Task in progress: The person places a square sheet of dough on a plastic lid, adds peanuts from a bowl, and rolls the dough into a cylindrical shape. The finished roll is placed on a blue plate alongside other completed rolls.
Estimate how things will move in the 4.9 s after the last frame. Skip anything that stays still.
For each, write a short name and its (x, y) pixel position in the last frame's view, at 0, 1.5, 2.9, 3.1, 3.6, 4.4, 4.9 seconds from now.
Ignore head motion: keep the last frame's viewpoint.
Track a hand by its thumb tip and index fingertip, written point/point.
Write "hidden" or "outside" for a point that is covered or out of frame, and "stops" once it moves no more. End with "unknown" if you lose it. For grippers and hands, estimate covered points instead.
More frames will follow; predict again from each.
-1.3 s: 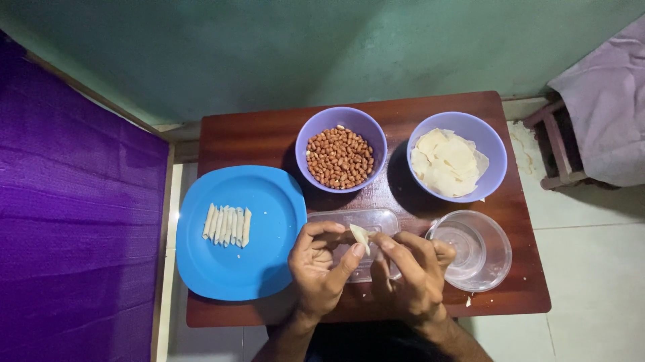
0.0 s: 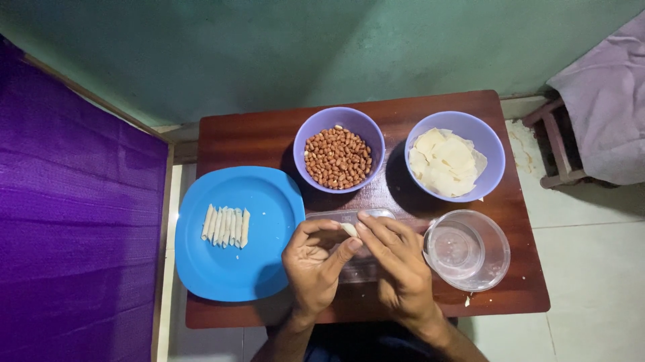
pale dough roll: (349, 230) (349, 247) (360, 257) (361, 257) (364, 258) (359, 258) (358, 257)
left hand: (358, 242)/(338, 227) (361, 255)/(337, 233) (358, 261)/(346, 250) (358, 260)/(344, 249) (358, 260)/(347, 252) (357, 276)/(340, 250) (357, 261)/(349, 253)
right hand: (385, 250)/(360, 228) (361, 258)/(364, 244) (362, 263)/(361, 253) (362, 264)/(361, 252) (364, 262)/(362, 253) (368, 261)/(365, 256) (367, 261)/(364, 246)

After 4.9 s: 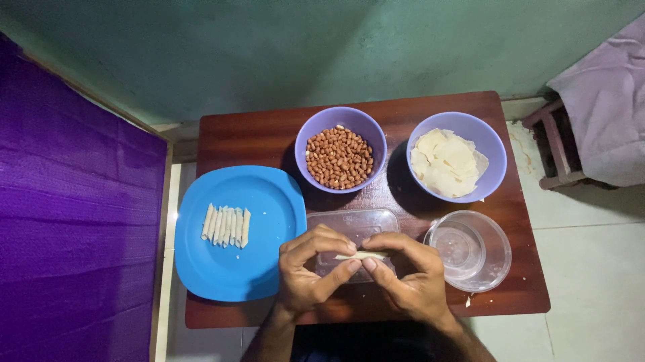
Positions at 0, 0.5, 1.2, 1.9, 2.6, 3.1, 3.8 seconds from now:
pale dough roll: (360, 256) (358, 258) (354, 256) (364, 259) (352, 260) (307, 268) (242, 239)
left hand: (360, 261)/(351, 252) (357, 260)/(352, 253) (357, 258)/(360, 248) (359, 268)/(359, 260) (356, 263)/(343, 249) (287, 289)/(300, 278) (241, 244)/(237, 243)
right hand: (369, 260)/(366, 246) (366, 261)/(360, 258) (365, 264)/(360, 256) (364, 265)/(368, 248) (361, 263)/(356, 257) (310, 270)/(306, 267) (254, 234)/(250, 231)

